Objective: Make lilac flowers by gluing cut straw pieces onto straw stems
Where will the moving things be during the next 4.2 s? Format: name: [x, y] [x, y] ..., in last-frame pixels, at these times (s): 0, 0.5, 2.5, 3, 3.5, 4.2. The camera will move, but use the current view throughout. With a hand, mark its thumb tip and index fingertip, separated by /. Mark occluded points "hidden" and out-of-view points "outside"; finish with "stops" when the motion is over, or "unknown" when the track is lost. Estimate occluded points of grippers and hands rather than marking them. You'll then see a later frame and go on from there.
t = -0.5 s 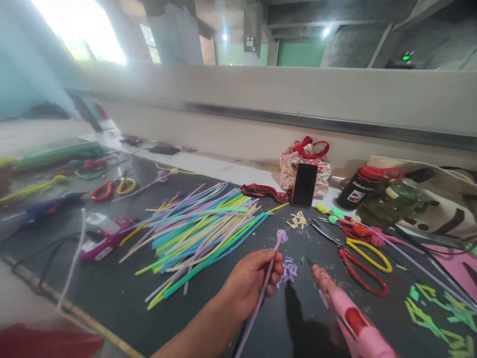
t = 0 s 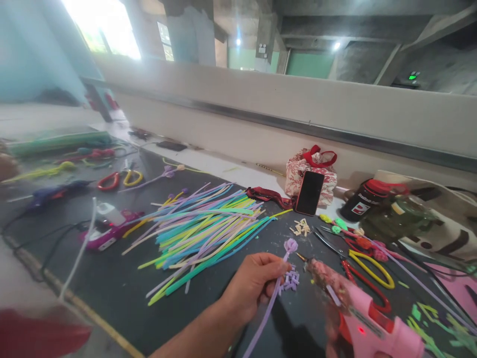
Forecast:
purple straw stem with flower head: [275, 292] [276, 295] [275, 298] [267, 301] [256, 295] [254, 299]
pink hot glue gun: hidden [364, 320] hidden [331, 345] [327, 347] [320, 339]
left hand: [290, 266]/[287, 275] [294, 267]/[285, 275] [292, 270]/[287, 278] [288, 260]/[281, 265] [277, 248]/[272, 254] [277, 247]/[273, 256]

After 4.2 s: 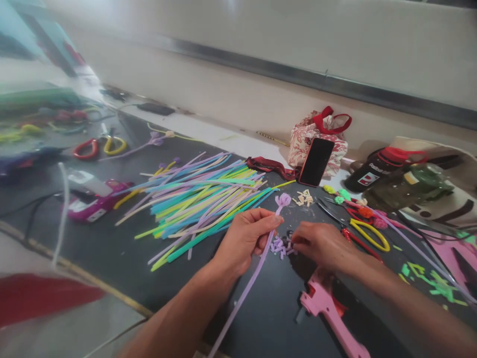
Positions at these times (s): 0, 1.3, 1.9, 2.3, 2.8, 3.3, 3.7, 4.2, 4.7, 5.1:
purple straw stem with flower head: [259, 266] [280, 266] [277, 264] [275, 265] stops
small cut purple straw piece: [291, 245] [294, 239] [293, 235] [293, 234] [307, 235] [304, 233] stops
left hand: [283, 217]/[278, 226] [296, 231]/[289, 240] [296, 230]/[287, 241] [295, 230]/[286, 240] [296, 239]/[288, 245] [297, 244]/[290, 248] stops
right hand: [299, 242]/[295, 245] [298, 235]/[297, 239] [296, 232]/[297, 243] [295, 233]/[296, 242] [317, 235]/[314, 240] [314, 233]/[311, 238] [313, 232]/[312, 240] [312, 232]/[312, 237] [311, 230]/[312, 237] [312, 227]/[311, 233]

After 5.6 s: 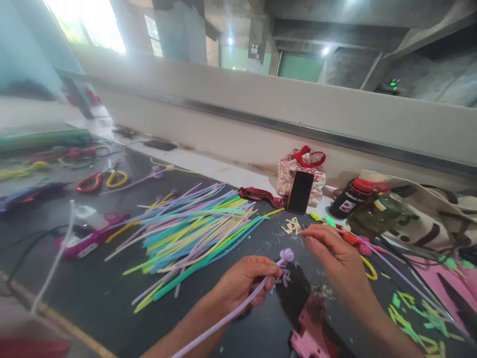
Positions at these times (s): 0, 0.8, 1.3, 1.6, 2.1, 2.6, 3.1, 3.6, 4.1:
purple straw stem with flower head: [252, 295] [260, 284] [264, 297] [265, 316] [265, 314] [267, 311] [270, 310] [268, 283] [281, 303]
left hand: [277, 269]/[280, 275] [271, 256]/[272, 264] [284, 276]/[275, 282] [293, 298]/[290, 309] [294, 296]/[292, 307] [295, 292]/[290, 303] [296, 291]/[291, 301] [274, 266]/[274, 275] [296, 281]/[296, 294]
right hand: [309, 241]/[301, 240] [309, 273]/[315, 288] [306, 290]/[299, 276] [320, 325]/[293, 265] [308, 302]/[297, 278] [304, 293]/[296, 277] [303, 295]/[296, 276] [318, 269]/[315, 268] [327, 293]/[316, 271]

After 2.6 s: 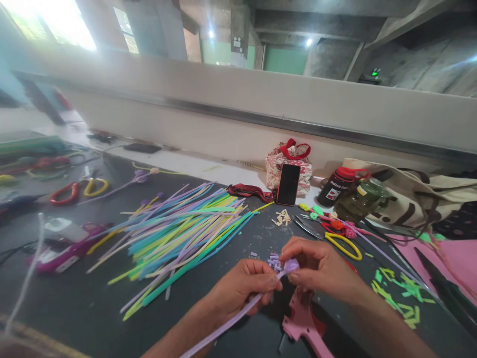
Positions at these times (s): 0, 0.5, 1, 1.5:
purple straw stem with flower head: [253, 301] [256, 300] [254, 275] [267, 292]
left hand: [279, 280]/[277, 291] [280, 280]/[277, 289] [259, 258]/[261, 266] [280, 270]/[281, 282]
right hand: [289, 280]/[281, 266] [288, 282]/[281, 265] [303, 256]/[301, 255] [311, 277]/[301, 258]

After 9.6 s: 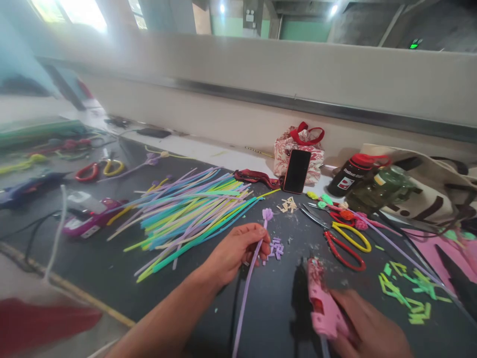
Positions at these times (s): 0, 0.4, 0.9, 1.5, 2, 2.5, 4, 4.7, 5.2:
purple straw stem with flower head: [250, 271] [237, 273] [231, 270] [236, 272] [242, 263] [244, 264] [243, 265] [241, 273] [239, 275]
pink hot glue gun: [323, 304] [305, 303] [298, 304] stops
small cut purple straw piece: hidden hidden [279, 254] [281, 246] [274, 242] [270, 240] [294, 232] [287, 232] [288, 235]
left hand: [267, 232]/[267, 243] [262, 227]/[263, 235] [258, 222]/[259, 233] [273, 237]/[264, 240] [273, 242]/[265, 244] [273, 237]/[265, 244] [267, 231]/[276, 245] [275, 242]/[278, 254] [269, 234]/[278, 250]
right hand: [336, 325]/[330, 298] [323, 329]/[323, 300] [286, 256]/[281, 253] [286, 249]/[287, 254] [279, 249]/[280, 251] [272, 241]/[273, 244] [299, 231]/[300, 240] [296, 232]/[293, 236] [299, 235]/[295, 240]

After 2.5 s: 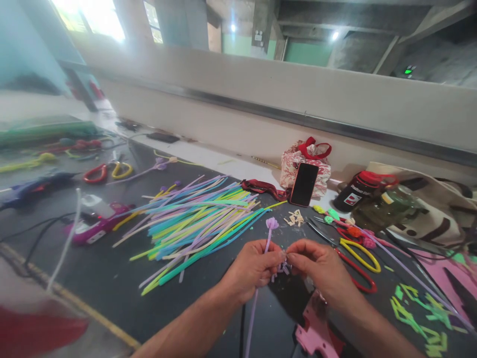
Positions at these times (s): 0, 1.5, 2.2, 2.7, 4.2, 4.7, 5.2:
purple straw stem with flower head: [259, 281] [257, 282] [255, 290] stops
small cut purple straw piece: [285, 257] [308, 249] [302, 248] [304, 252] [297, 258] [297, 258] [291, 256]
left hand: [289, 253]/[279, 260] [281, 246]/[289, 262] [290, 258]/[292, 272] [284, 250]/[292, 267] [287, 256]/[287, 268] [287, 258]/[281, 268] [281, 261]/[280, 272]
right hand: [286, 257]/[286, 261] [314, 248]/[314, 258] [311, 249]/[309, 253] [315, 253]/[311, 258] [307, 256]/[305, 264] [308, 258]/[307, 265] [300, 256]/[298, 261]

